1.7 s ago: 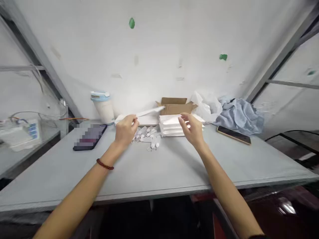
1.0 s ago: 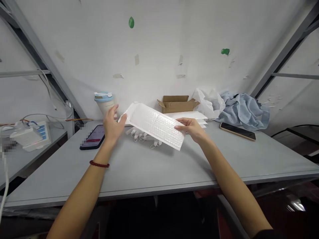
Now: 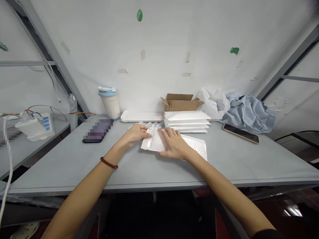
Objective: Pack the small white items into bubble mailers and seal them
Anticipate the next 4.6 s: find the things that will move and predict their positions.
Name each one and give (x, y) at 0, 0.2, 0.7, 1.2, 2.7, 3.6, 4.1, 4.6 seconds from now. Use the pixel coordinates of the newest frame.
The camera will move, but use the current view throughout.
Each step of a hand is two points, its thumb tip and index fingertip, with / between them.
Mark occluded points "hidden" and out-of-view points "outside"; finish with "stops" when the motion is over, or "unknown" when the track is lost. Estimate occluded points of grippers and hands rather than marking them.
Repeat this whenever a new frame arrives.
white bubble mailer: (174, 145) (174, 145) (175, 144) (176, 142) (183, 139) (185, 138) (184, 139) (181, 139)
small white item in clear wrap: hidden hidden hidden hidden (139, 127) (158, 141) (149, 128) (156, 130)
left hand: (152, 137)/(152, 133) (152, 141)/(150, 140) (153, 140)/(147, 140) (151, 140)/(147, 142) (140, 121)/(139, 124) (158, 145)/(155, 147) (148, 121)/(146, 124) (156, 130)/(156, 130)
right hand: (158, 154)/(158, 130) (158, 153)/(156, 131) (159, 151)/(154, 132) (163, 148)/(154, 137) (171, 141)/(166, 130) (171, 138)/(168, 128) (172, 139)/(168, 129) (170, 141)/(165, 130)

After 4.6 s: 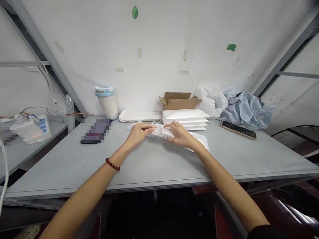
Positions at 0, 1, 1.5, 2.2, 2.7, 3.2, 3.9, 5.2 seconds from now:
small white item in clear wrap: hidden (163, 139) (162, 150) (152, 131) (150, 131) (154, 135) hidden hidden
left hand: (155, 129)/(155, 129) (166, 146)/(164, 143) (158, 142)/(155, 143) (148, 129)/(145, 131) (149, 131)/(145, 134) (152, 137)/(147, 143) (154, 140)/(148, 147) (150, 126)/(148, 127)
right hand: (169, 139)/(164, 128) (171, 135)/(167, 125) (171, 136)/(166, 126) (170, 138)/(165, 127) (169, 138)/(163, 129) (165, 142)/(159, 134) (165, 143)/(158, 134) (166, 140)/(160, 129)

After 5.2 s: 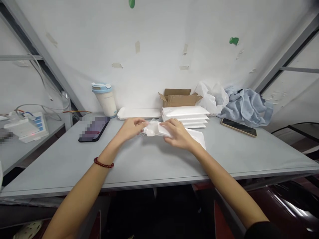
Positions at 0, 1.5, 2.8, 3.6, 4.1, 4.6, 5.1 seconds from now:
white bubble mailer: (178, 135) (183, 139) (184, 137) (187, 138) (188, 138) (193, 138) (193, 139)
left hand: (149, 123)/(147, 124) (154, 136)/(161, 138) (154, 137)/(155, 139) (159, 141)/(161, 145) (160, 143)/(162, 143) (166, 135)/(164, 138) (172, 137)/(172, 144)
right hand: (166, 138)/(159, 126) (163, 138)/(161, 133) (163, 141)/(160, 135) (163, 154)/(159, 130) (163, 153)/(160, 140) (167, 133)/(169, 125) (178, 130)/(174, 129)

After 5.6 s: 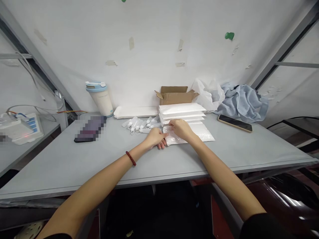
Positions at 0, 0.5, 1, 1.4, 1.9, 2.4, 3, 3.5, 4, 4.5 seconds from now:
left hand: (169, 135)/(166, 142) (172, 140)/(170, 140) (171, 146)/(172, 140) (171, 147)/(172, 138) (173, 148)/(174, 138) (171, 145)/(176, 138) (174, 146)/(173, 142) (175, 148)/(168, 152) (170, 143)/(169, 150) (171, 143)/(168, 150)

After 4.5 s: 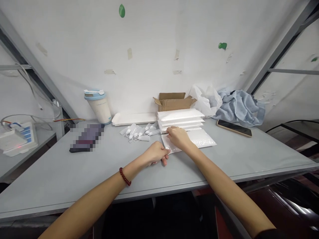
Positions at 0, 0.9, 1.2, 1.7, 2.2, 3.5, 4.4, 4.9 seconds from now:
white bubble mailer: (134, 118) (134, 118) (134, 118) (134, 118) (134, 116) (146, 127) (149, 131) (169, 142)
left hand: (170, 150)/(167, 158) (172, 150)/(167, 157) (155, 130)/(155, 137) (137, 121)/(138, 121) (136, 118)/(138, 119) (164, 148)/(167, 150) (137, 126)/(138, 126) (153, 142)/(151, 141)
right hand: (170, 135)/(168, 134) (167, 134)/(169, 135) (168, 132)/(169, 134) (166, 131)/(168, 135) (166, 130)/(168, 135) (162, 155)/(157, 121) (168, 147)/(158, 128) (161, 154)/(152, 131)

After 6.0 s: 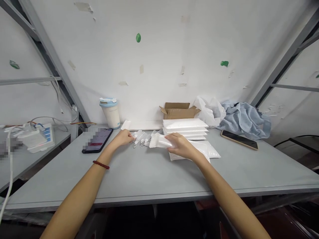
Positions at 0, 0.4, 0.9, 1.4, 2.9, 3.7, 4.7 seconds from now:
small white item in clear wrap: (137, 137) (140, 134) (148, 140) hidden hidden hidden hidden
small white item in clear wrap: hidden hidden hidden (136, 135) (143, 136) (148, 139) (151, 141)
left hand: (135, 139)/(129, 142) (141, 130)/(138, 134) (150, 140)/(145, 144) (137, 129)/(137, 131) (142, 133)/(137, 139) (144, 136)/(140, 141) (153, 139)/(154, 145)

